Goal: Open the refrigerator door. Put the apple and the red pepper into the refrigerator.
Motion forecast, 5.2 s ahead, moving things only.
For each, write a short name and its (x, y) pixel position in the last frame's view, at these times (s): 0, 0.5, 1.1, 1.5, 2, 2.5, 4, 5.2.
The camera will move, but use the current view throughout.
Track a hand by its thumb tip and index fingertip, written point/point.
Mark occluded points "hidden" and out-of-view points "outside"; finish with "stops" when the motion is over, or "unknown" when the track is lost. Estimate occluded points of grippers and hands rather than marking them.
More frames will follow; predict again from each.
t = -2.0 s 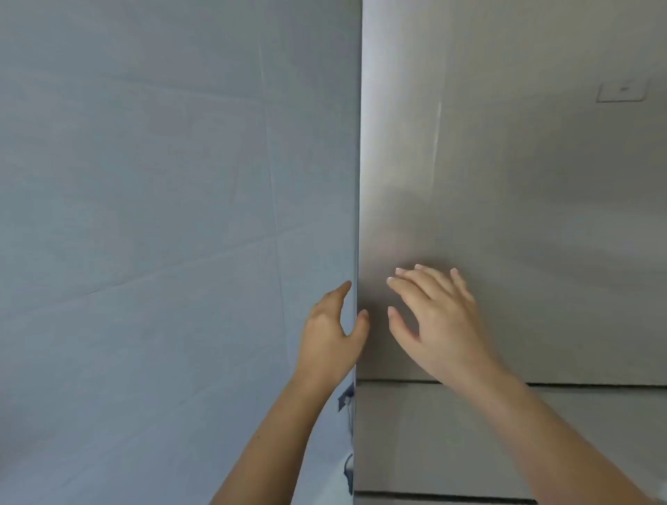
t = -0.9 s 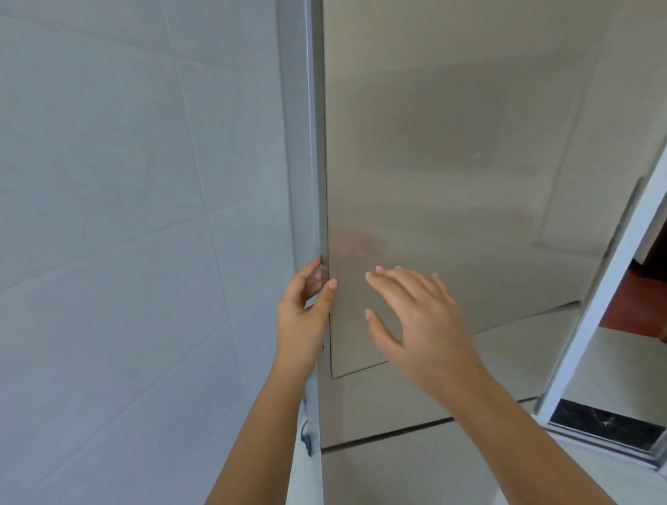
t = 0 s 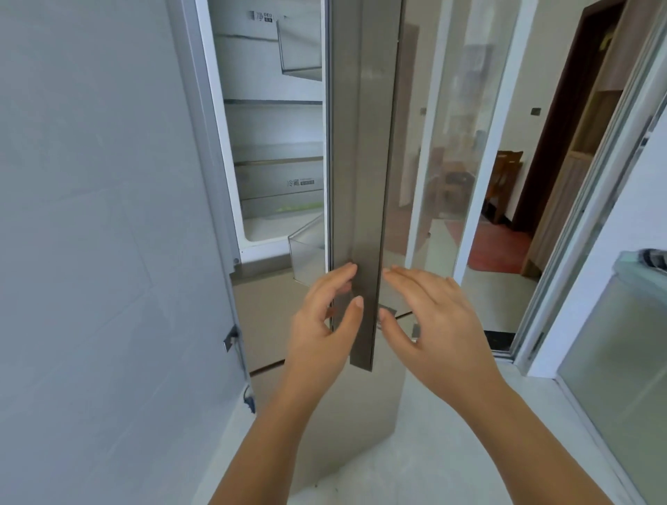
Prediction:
upper refrigerator door: (360, 172) (483, 192) (535, 179) (539, 176) (557, 174) (572, 159) outside hidden
left hand: (359, 298)/(362, 265) (433, 342)/(431, 311) (375, 318)/(367, 299) (422, 299)/(418, 283) (509, 304)/(509, 292) (587, 281)/(578, 273) outside unknown
right hand: (382, 306)/(382, 273) (485, 353)/(478, 312) (402, 293)/(403, 271) (447, 283)/(442, 265) (556, 288)/(567, 267) (639, 264)/(646, 250) outside unknown

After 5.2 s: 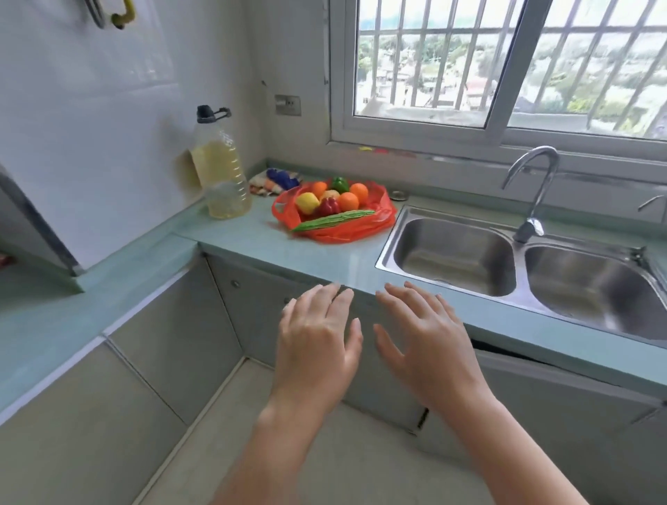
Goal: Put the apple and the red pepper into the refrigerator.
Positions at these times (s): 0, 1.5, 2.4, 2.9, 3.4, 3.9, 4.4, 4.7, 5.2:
yellow apple: (306, 203) (306, 203) (310, 201) (310, 196) (327, 174) (381, 181) (531, 337) outside hidden
red bell pepper: (329, 206) (329, 206) (326, 206) (327, 198) (350, 184) (404, 205) (571, 470) outside hidden
left hand: (355, 320)/(348, 298) (306, 190)/(305, 192) (315, 202)/(311, 188) (315, 197)/(308, 183) (330, 177)/(329, 161) (372, 185)/(391, 171) (498, 341)/(573, 323) outside unknown
right hand: (379, 323)/(380, 299) (324, 201)/(330, 193) (318, 204)/(332, 198) (319, 193)/(333, 190) (341, 180)/(358, 173) (392, 191)/(422, 194) (553, 412)/(663, 493) unknown

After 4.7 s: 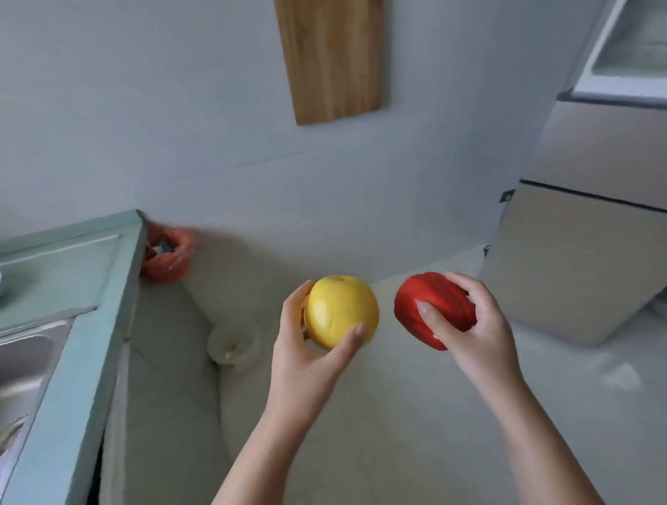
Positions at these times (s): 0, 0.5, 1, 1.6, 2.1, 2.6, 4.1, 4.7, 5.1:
yellow apple: (341, 311) (478, 177) (550, 103) outside outside outside outside outside outside
red bell pepper: (434, 309) (548, 200) (614, 127) outside outside outside outside outside outside
left hand: (363, 336)/(323, 281) (488, 194)/(465, 167) (559, 117)/(543, 96) outside outside outside outside outside outside
right hand: (419, 308)/(437, 272) (538, 197)/(563, 176) (603, 124)/(636, 104) outside outside outside outside outside outside

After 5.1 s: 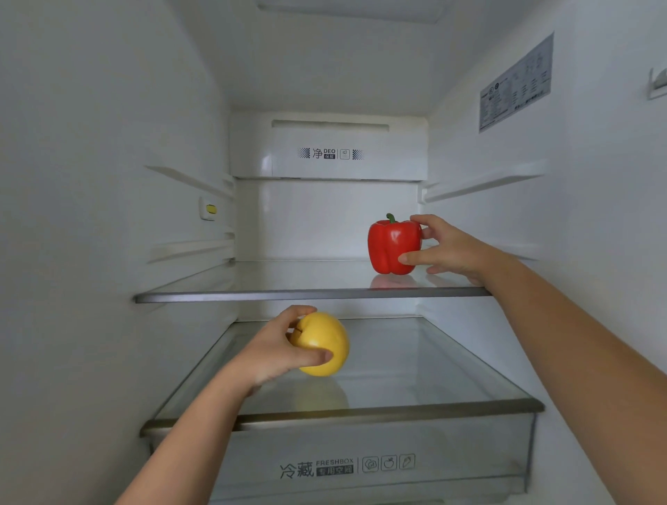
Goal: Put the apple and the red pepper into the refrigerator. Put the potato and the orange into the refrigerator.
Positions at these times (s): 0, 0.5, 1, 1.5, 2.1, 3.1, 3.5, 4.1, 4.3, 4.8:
left hand: (328, 358)/(323, 312) (340, 356)/(328, 309) (342, 354)/(319, 298) (323, 362)/(289, 306) outside unknown
right hand: (397, 258)/(406, 217) (397, 259)/(406, 216) (393, 263)/(406, 220) (406, 253)/(430, 214) outside/(305, 490) unknown

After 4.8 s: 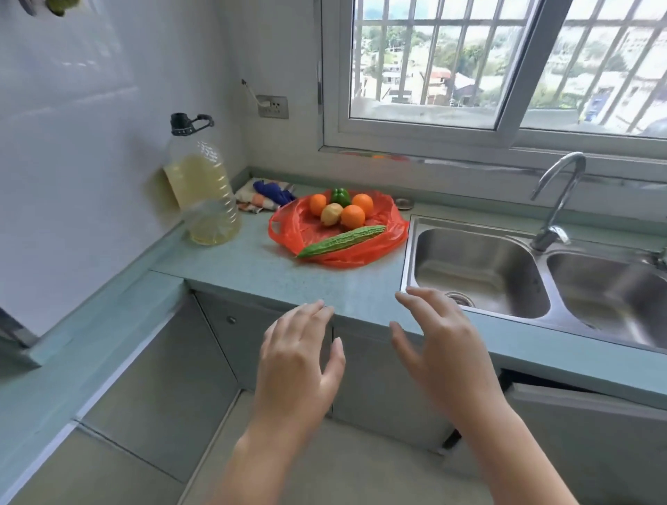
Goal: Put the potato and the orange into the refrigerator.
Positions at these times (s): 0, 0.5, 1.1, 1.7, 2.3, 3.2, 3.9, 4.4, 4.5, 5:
potato: (331, 213) (331, 213) (331, 213) (331, 213) (334, 213) (324, 203) (382, 199) (588, 356) outside hidden
orange: (352, 217) (352, 217) (352, 217) (352, 217) (356, 219) (354, 204) (409, 207) (657, 454) outside hidden
left hand: (338, 338)/(332, 309) (297, 223)/(299, 209) (325, 201)/(324, 198) (334, 209)/(331, 206) (339, 218)/(330, 205) (329, 208)/(322, 194) (385, 209)/(388, 189) (580, 385)/(618, 343) outside unknown
right hand: (395, 324)/(400, 296) (335, 226)/(341, 212) (356, 212)/(360, 200) (346, 204)/(350, 203) (349, 214)/(355, 209) (344, 202)/(356, 192) (394, 204)/(419, 188) (617, 408)/outside outside unknown

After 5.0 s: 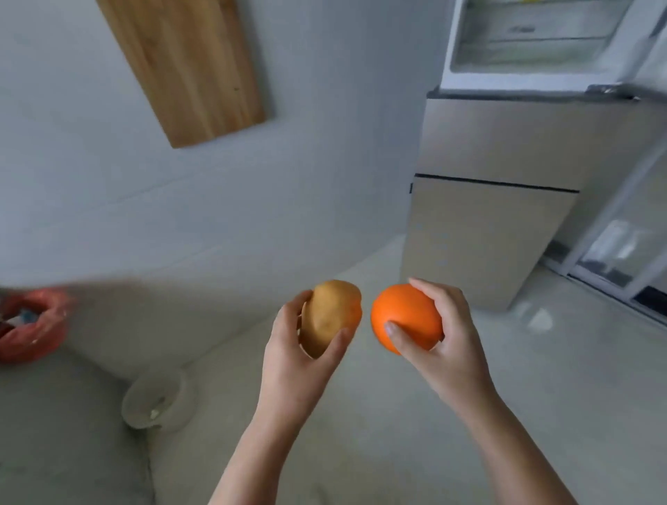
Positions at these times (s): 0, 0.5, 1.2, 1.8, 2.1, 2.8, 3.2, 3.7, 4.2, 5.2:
potato: (330, 317) (407, 184) (514, 90) (538, 30) outside outside outside stops
orange: (406, 319) (457, 176) (565, 84) (590, 16) outside outside outside outside outside outside
left hand: (347, 330)/(316, 290) (415, 189)/(400, 165) (523, 95)/(513, 71) (548, 33)/(536, 17) outside outside outside outside outside outside
right hand: (390, 328)/(405, 278) (438, 179)/(465, 150) (554, 82)/(580, 61) (577, 19)/outside outside outside outside outside outside outside

